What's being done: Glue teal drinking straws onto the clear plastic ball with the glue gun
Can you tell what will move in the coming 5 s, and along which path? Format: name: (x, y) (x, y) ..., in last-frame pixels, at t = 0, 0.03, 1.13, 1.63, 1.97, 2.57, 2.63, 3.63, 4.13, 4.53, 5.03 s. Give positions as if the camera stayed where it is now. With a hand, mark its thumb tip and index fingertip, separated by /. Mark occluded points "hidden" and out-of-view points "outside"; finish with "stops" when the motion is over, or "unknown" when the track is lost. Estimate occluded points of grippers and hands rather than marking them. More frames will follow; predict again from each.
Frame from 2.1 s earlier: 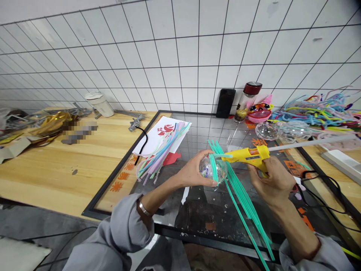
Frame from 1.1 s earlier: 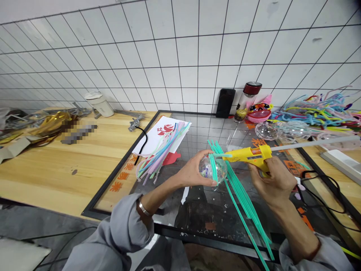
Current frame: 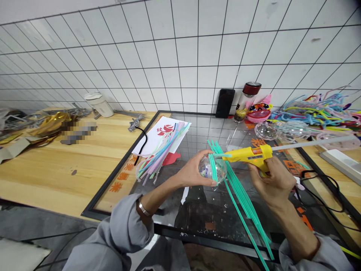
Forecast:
yellow hot glue gun: (252, 155) (253, 154) (250, 155) (249, 155) (257, 149) (248, 155) (253, 156) stops
short teal straw: (223, 156) (223, 155) (223, 156) (224, 156) (224, 156) (222, 155) (222, 155) (226, 168) (225, 169) (225, 171) (224, 172)
left hand: (216, 186)/(215, 154) (216, 186)/(215, 154) (216, 186)/(214, 154) (216, 186)/(214, 154) (216, 186)/(215, 155) (216, 184)/(214, 154) (216, 185)/(214, 154) (217, 185)/(216, 153) (218, 186)/(218, 154) (218, 186)/(219, 156) (218, 192)/(218, 160)
right hand: (251, 162)/(258, 170) (252, 162)/(258, 170) (251, 161)/(258, 172) (248, 162)/(257, 171) (253, 157)/(262, 164) (240, 156)/(250, 150) (233, 156)/(238, 143) (224, 169)/(217, 166) stops

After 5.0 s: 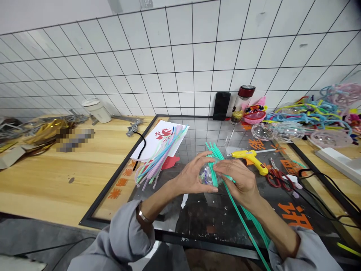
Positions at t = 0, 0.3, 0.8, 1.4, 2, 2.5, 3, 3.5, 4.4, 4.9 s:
yellow hot glue gun: (249, 157) (249, 157) (249, 157) (249, 157) (249, 157) (245, 156) (251, 147) (245, 152) (242, 152) (242, 153)
short teal straw: (222, 174) (222, 175) (219, 188) (221, 193) (215, 180) (212, 170) stops
left hand: (218, 194)/(217, 162) (217, 195)/(217, 162) (209, 186)/(220, 177) (214, 195)/(221, 180) (216, 200)/(217, 165) (214, 182)/(208, 154) (214, 182)/(209, 154) stops
right hand: (221, 172)/(214, 171) (221, 173)/(214, 171) (235, 163)/(229, 156) (225, 168)/(215, 162) (231, 160)/(222, 159) (241, 158)/(256, 158) (249, 152)/(258, 151) (243, 158)/(251, 155) stops

